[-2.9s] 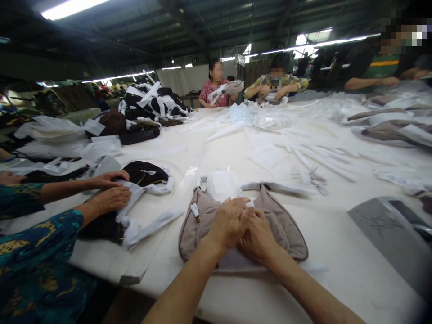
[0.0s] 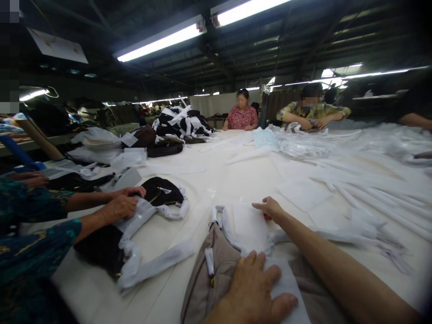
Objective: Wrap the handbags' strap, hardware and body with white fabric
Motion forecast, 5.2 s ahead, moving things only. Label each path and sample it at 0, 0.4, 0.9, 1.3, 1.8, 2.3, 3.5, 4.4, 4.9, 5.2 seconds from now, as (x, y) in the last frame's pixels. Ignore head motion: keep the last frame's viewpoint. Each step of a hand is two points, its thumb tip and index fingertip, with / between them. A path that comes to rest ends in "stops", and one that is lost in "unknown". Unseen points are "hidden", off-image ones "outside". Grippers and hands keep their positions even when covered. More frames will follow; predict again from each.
wide white fabric sheet: (263, 265) (269, 271) (281, 312) (281, 319) (268, 310) (274, 294) (277, 323) outside outside outside
left hand: (295, 305)/(279, 273) (296, 304)/(281, 274) (293, 301)/(283, 279) (273, 287)/(273, 284) (263, 297)/(274, 284) (261, 297)/(264, 271) (275, 278)/(271, 277) (253, 298)/(258, 295) (243, 290)/(255, 287) (243, 289)/(249, 283)
right hand: (250, 205)/(255, 204) (260, 201)/(251, 201) (297, 249)/(275, 247) (314, 273)/(287, 262) outside/(261, 308) (296, 208)/(278, 210) (273, 244)/(253, 242) outside outside outside

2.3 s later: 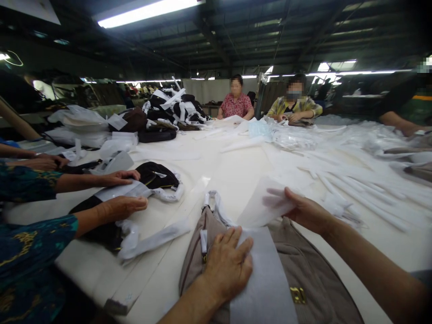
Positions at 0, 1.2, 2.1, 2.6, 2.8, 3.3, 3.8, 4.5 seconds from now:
wide white fabric sheet: (261, 257) (262, 274) (257, 282) (257, 284) (257, 281) (258, 275) (261, 283) (262, 280)
left hand: (250, 259)/(253, 241) (262, 244)/(259, 245) (243, 261)/(247, 259) (235, 255)/(245, 253) (235, 254)/(240, 250) (274, 308)/(271, 263) (275, 323)/(274, 273) (275, 320)/(272, 270)
right hand: (284, 189)/(268, 191) (264, 214)/(247, 215) (274, 317)/(248, 290) outside/(248, 315) outside/(248, 322) outside (273, 236)/(273, 241) (267, 234)/(260, 236)

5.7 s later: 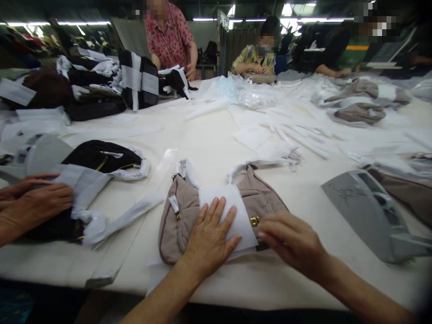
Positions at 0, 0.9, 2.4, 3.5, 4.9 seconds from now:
left hand: (237, 237)/(235, 209) (234, 255)/(251, 233) (235, 254)/(250, 240) (235, 256)/(248, 242) (207, 270)/(216, 268)
right hand: (264, 231)/(258, 227) (261, 257)/(256, 247) (274, 264)/(263, 256) (263, 263)/(261, 247) (240, 276)/(218, 267)

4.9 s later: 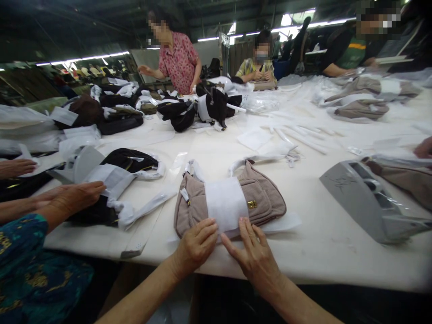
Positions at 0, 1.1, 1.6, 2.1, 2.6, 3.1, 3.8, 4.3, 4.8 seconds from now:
piece of clear tape: hidden hidden (412, 199) (413, 225) (261, 231) (241, 227) (243, 234) (239, 221) (228, 232)
right hand: (240, 245)/(221, 235) (408, 204)/(400, 194) (422, 200)/outside outside (273, 232)/(275, 239) (245, 223)/(249, 231) (247, 232)/(256, 235) (248, 227)/(244, 216) (242, 236)/(236, 226)

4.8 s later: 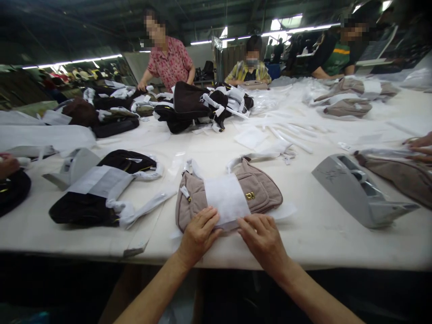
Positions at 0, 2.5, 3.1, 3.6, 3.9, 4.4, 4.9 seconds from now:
piece of clear tape: hidden (394, 232) (217, 222) (218, 227) (220, 228) (221, 230) (228, 229)
left hand: (219, 228)/(221, 217) (214, 226)/(221, 224) (210, 232)/(216, 226) (213, 233)/(220, 230) (213, 233)/(219, 232) (216, 234)/(219, 232) (224, 235)/(222, 227)
right hand: (242, 227)/(237, 218) (393, 230)/(401, 239) (219, 223)/(224, 230) (218, 220)/(222, 226) (220, 231)/(227, 223) (223, 231)/(234, 235) (232, 233)/(236, 235)

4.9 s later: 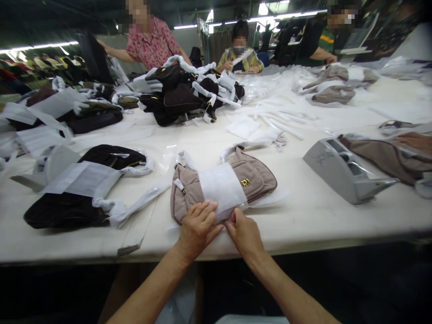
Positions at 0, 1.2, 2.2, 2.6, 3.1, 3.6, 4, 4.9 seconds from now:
left hand: (221, 225)/(218, 217) (195, 232)/(181, 224) (192, 221)/(198, 221) (195, 219)/(204, 218) (204, 220)/(205, 211) (225, 196)/(234, 180) (225, 191)/(233, 183) (227, 200)/(233, 181)
right hand: (229, 222)/(233, 223) (264, 204)/(263, 200) (267, 197)/(259, 195) (260, 198)/(255, 200) (262, 200)/(256, 202) (263, 183)/(257, 184) (221, 159)/(222, 160) (224, 162)/(226, 165)

